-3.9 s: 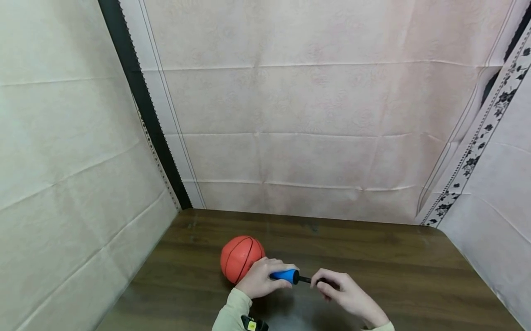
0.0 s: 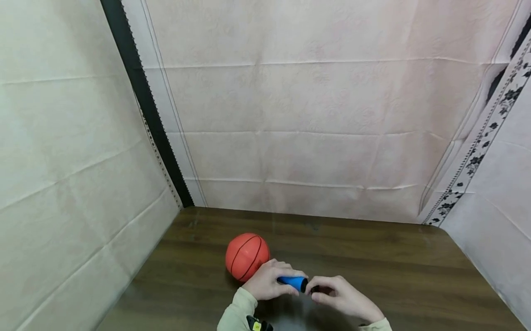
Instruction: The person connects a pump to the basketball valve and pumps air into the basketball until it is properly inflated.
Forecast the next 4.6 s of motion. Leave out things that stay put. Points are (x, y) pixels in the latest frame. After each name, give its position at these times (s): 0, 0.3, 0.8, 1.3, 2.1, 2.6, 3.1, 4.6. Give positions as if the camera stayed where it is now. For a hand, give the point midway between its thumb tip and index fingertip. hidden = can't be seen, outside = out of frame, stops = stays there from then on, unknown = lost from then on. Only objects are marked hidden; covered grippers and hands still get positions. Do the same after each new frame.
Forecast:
blue and black hand pump: (295, 282) (295, 285) (285, 269) (289, 268) (291, 276) (287, 269) (298, 278) (287, 273)
left hand: (302, 285) (300, 287) (290, 271) (295, 268) (296, 278) (293, 270) (303, 279) (292, 274)
right hand: (308, 294) (312, 303) (336, 289) (324, 275) (304, 286) (331, 280) (309, 282) (336, 292)

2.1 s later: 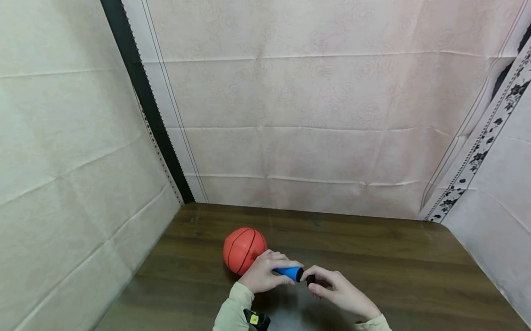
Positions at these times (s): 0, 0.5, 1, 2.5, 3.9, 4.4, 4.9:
right hand: (305, 283) (332, 277) (311, 279) (338, 289) (307, 288) (333, 285) (332, 285)

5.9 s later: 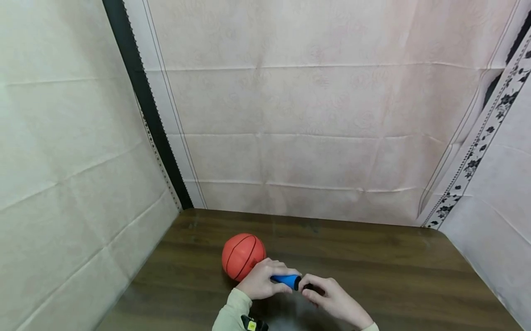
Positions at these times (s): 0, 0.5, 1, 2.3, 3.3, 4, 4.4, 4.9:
blue and black hand pump: (290, 281) (282, 269) (284, 271) (278, 268) (282, 273) (289, 282) (286, 278) (279, 271)
small orange basketball: (244, 257) (237, 254) (239, 256) (234, 253) (237, 255) (243, 255) (239, 255) (234, 254)
left hand: (296, 283) (286, 271) (290, 271) (283, 270) (287, 274) (294, 284) (290, 280) (284, 271)
right hand: (300, 291) (323, 290) (313, 282) (325, 295) (311, 289) (297, 295) (306, 297) (328, 295)

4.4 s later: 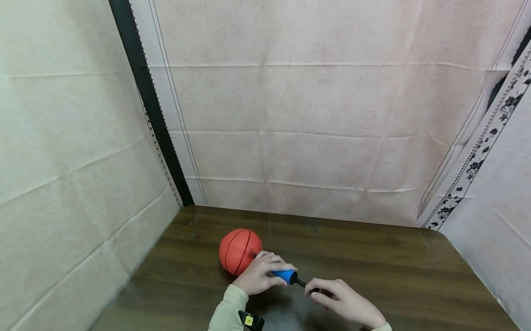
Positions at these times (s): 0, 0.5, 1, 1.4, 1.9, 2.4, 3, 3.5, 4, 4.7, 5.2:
right hand: (307, 296) (329, 293) (311, 288) (299, 289) (303, 293) (330, 292) (332, 294) (304, 283) (304, 292) (323, 294) (308, 295)

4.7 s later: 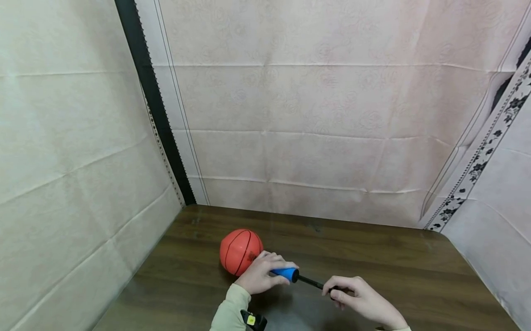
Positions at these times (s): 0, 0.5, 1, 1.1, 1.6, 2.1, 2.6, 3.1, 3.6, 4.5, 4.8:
blue and black hand pump: (288, 273) (291, 278) (294, 281) (294, 281) (296, 283) (295, 281) (296, 283) (296, 281) (292, 277) (300, 288) (299, 284)
small orange basketball: (241, 252) (244, 252) (247, 252) (246, 252) (249, 252) (247, 254) (248, 253) (249, 254) (246, 254) (252, 256) (251, 256)
left hand: (293, 275) (297, 280) (299, 285) (299, 285) (300, 286) (299, 283) (301, 285) (300, 283) (297, 279) (303, 289) (303, 286)
right hand: (326, 294) (311, 295) (302, 296) (301, 296) (306, 297) (314, 298) (304, 298) (314, 295) (320, 293) (314, 302) (329, 303)

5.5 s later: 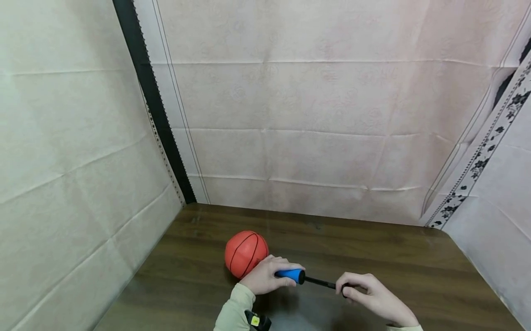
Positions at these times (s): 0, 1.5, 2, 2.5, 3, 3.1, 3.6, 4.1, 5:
right hand: (338, 291) (323, 296) (329, 295) (305, 285) (329, 287) (334, 287) (306, 278) (330, 275) (310, 281)

